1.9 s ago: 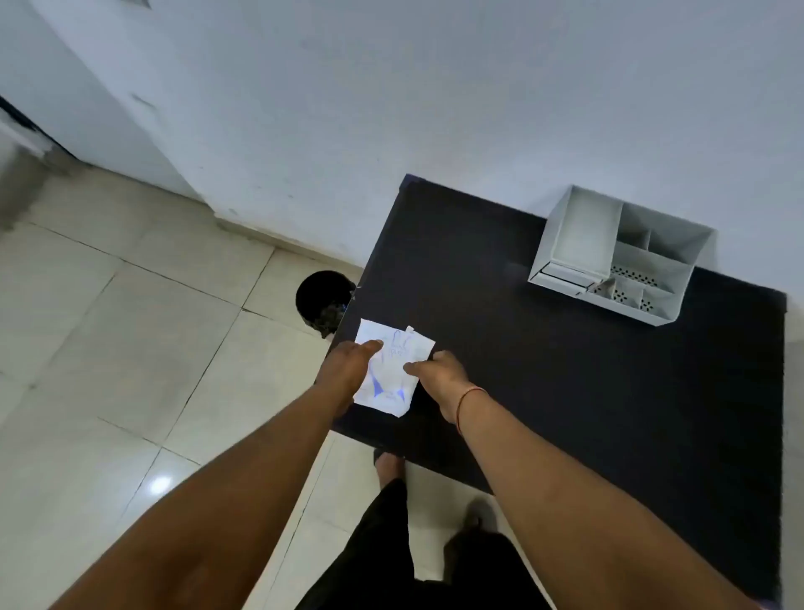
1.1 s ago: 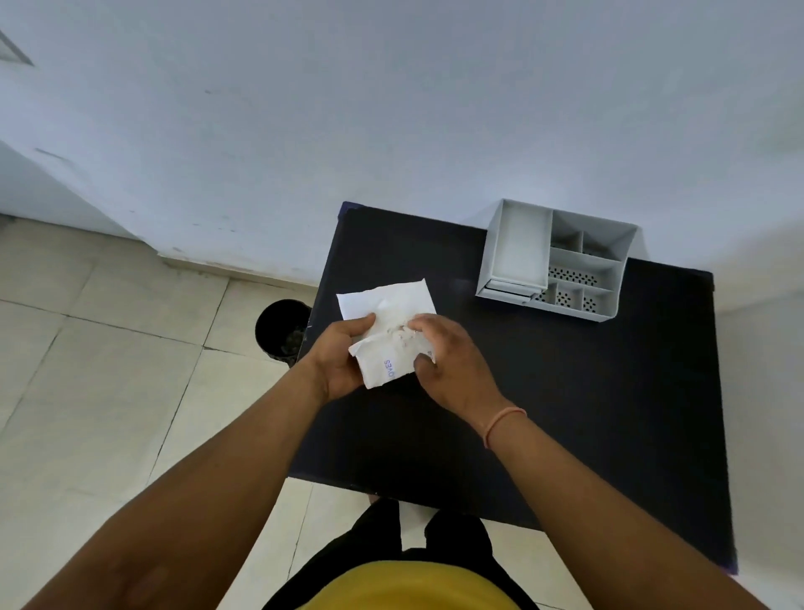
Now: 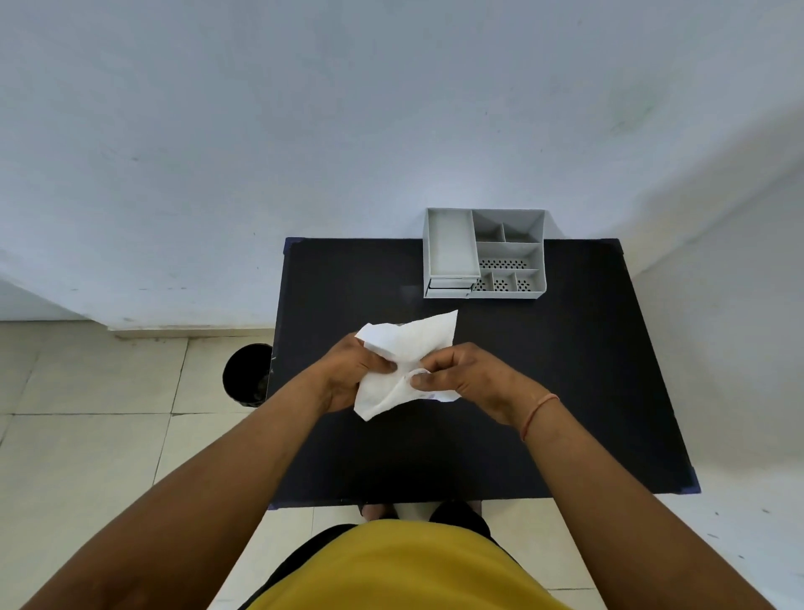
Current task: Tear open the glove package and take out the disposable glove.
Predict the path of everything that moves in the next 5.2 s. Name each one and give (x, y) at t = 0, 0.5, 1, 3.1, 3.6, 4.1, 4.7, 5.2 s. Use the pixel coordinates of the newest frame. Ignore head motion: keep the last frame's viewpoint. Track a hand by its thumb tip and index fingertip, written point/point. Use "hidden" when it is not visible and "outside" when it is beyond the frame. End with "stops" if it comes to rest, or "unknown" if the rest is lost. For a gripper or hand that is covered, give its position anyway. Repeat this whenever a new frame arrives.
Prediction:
white paper glove package with blue print: (404, 363) (395, 351) (438, 377) (437, 395) (430, 416) (423, 397) (388, 409) (372, 425)
white disposable glove: hidden hidden hidden hidden hidden hidden (443, 390) (448, 423)
left hand: (398, 371)/(406, 337) (377, 343)/(388, 349) (456, 374)/(445, 365) (402, 393)/(408, 378) (401, 379)/(414, 392) (371, 376)/(378, 377) (351, 377)/(349, 396) (335, 388)/(333, 391)
right hand: (416, 383)/(412, 377) (430, 360)/(425, 347) (441, 382)/(441, 351) (461, 422)/(464, 387) unknown

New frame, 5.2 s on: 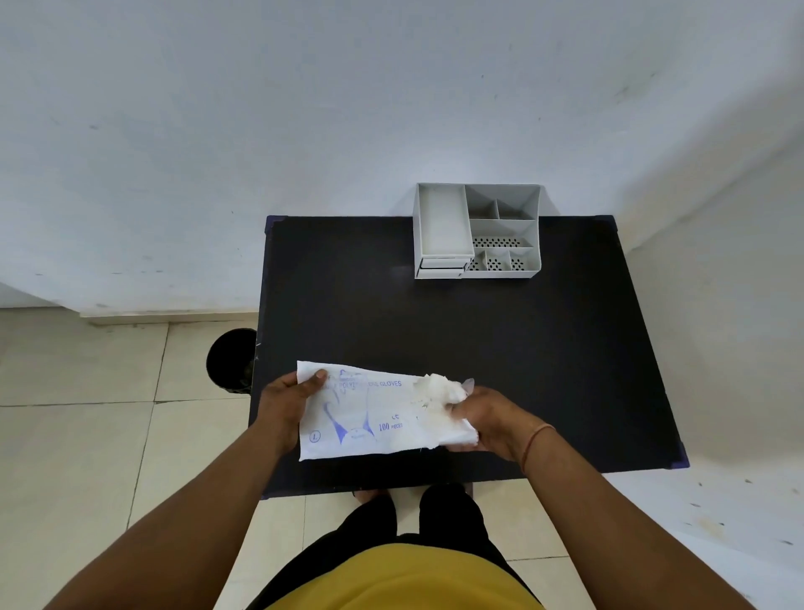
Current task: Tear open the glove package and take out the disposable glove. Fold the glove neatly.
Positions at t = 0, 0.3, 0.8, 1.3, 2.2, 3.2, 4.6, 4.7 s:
white paper glove package with blue print: (364, 411) (349, 401) (368, 393) stops
white disposable glove: (442, 407) (460, 383) (454, 322) (455, 351) (531, 323) (542, 331) (515, 313) (506, 310)
left hand: (324, 375)/(322, 377) (309, 373)/(306, 375) (399, 326)/(417, 342) (457, 326)/(472, 326) (503, 281)/(508, 295) (539, 325)/(529, 314) (502, 296)/(497, 305) (502, 303)/(495, 302)
right hand: (448, 407)/(445, 401) (476, 389)/(478, 379) (458, 362)/(445, 338) (470, 346)/(490, 320) (554, 315)/(543, 307) (582, 319)/(576, 302) (543, 327)/(527, 313) (534, 327)/(520, 312)

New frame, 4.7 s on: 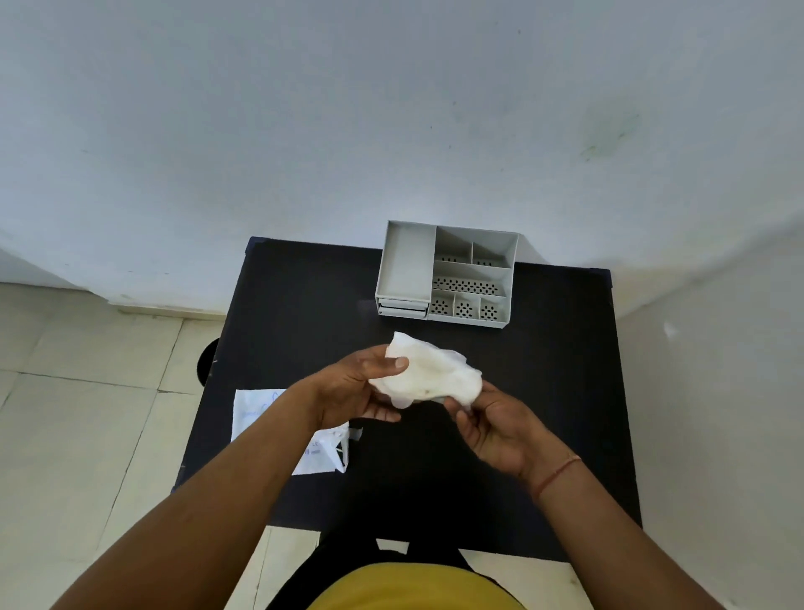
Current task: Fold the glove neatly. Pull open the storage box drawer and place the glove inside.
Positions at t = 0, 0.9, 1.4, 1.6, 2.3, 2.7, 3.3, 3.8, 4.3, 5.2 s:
white disposable glove: (427, 372) (387, 348) (392, 355) (392, 362) (428, 371) (440, 369) (441, 378) (437, 378) (436, 359) (434, 348)
small gray storage box drawer: (403, 303) (403, 303) (403, 303) (403, 303) (403, 303) (402, 301) (405, 304) (403, 303) (401, 303) (389, 314)
left hand: (410, 368)/(420, 361) (364, 333)/(385, 322) (365, 365)/(385, 328) (369, 365)/(382, 336) (392, 308)/(398, 315) (396, 316)/(402, 319) (396, 307)/(402, 310) (404, 307)/(408, 311) (397, 307)/(401, 308) (389, 340)/(396, 345)
right hand: (458, 393)/(446, 375) (408, 346)/(406, 341) (415, 357)/(411, 352) (412, 364)/(408, 358) (440, 401)/(439, 382) (452, 401)/(452, 381) (453, 409)/(454, 389) (451, 408)/(450, 389) (448, 389)/(449, 372) (439, 378)/(444, 362)

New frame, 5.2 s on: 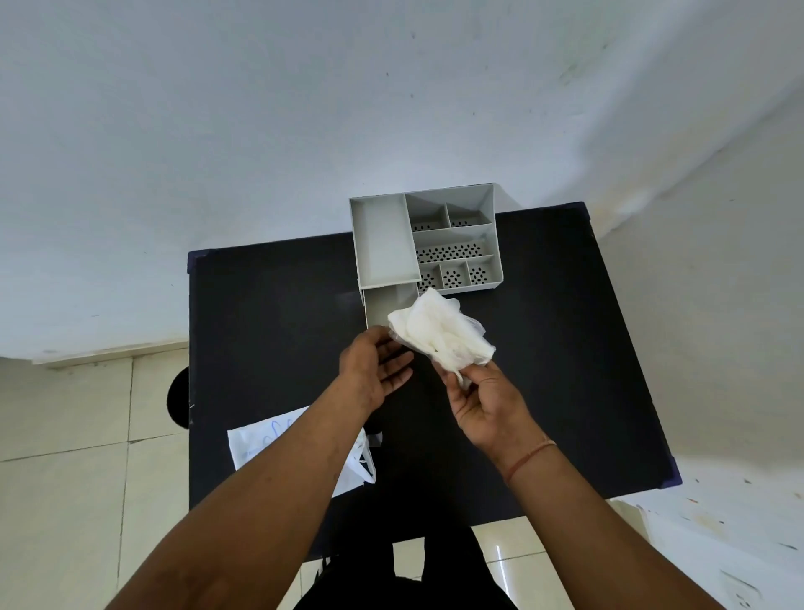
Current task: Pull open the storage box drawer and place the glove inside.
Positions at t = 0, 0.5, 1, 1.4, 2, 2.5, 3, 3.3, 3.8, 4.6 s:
white disposable glove: (441, 331) (426, 323) (391, 332) (397, 320) (396, 309) (389, 305) stops
left hand: (388, 333)/(397, 337) (379, 329)/(394, 346) (386, 349)/(385, 349) (379, 321)/(369, 317) (362, 311)/(374, 306) (391, 315)/(370, 287) (385, 337)/(373, 288) (380, 344)/(368, 294) (382, 341)/(374, 299) (382, 333)/(378, 296)
right hand: (456, 362)/(455, 343) (437, 354)/(440, 334) (405, 340)/(407, 338) (414, 331)/(423, 322) (411, 315)/(419, 315) (401, 317)/(415, 300) (415, 331)/(418, 316) (420, 333)/(417, 291) (427, 329)/(420, 296) (404, 340)/(388, 301)

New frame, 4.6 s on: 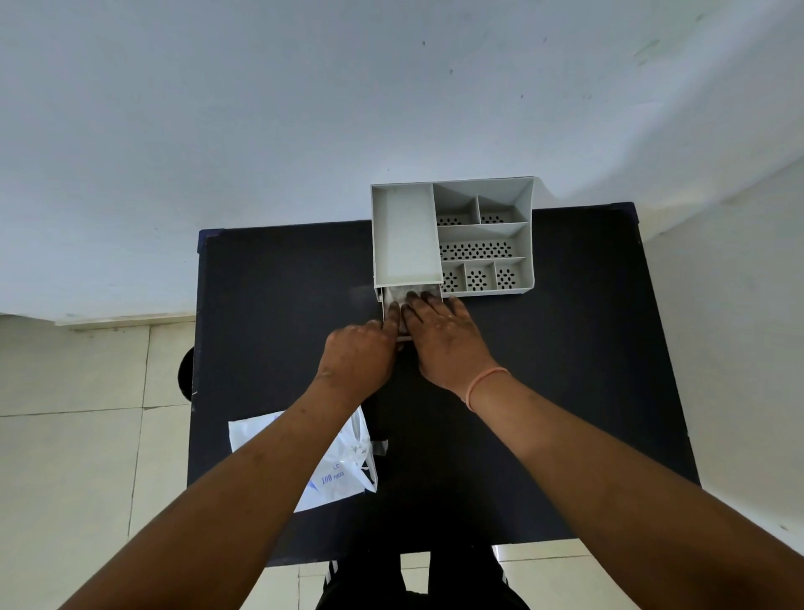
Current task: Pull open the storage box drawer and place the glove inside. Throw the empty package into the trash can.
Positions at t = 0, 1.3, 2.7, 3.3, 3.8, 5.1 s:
white paper glove package with blue print: (322, 463) (322, 463) (303, 465) (250, 494) (45, 537) outside
small gray storage box drawer: (410, 314) (410, 293) (404, 293) stops
left hand: (395, 337)/(395, 296) (384, 291)/(376, 291) (328, 467)/(283, 452) (232, 510)/(228, 482) outside/(30, 539) outside
right hand: (419, 347)/(405, 302) (435, 294)/(443, 294) (337, 449)/(345, 422) (228, 485)/(215, 487) (60, 584)/(48, 544) outside

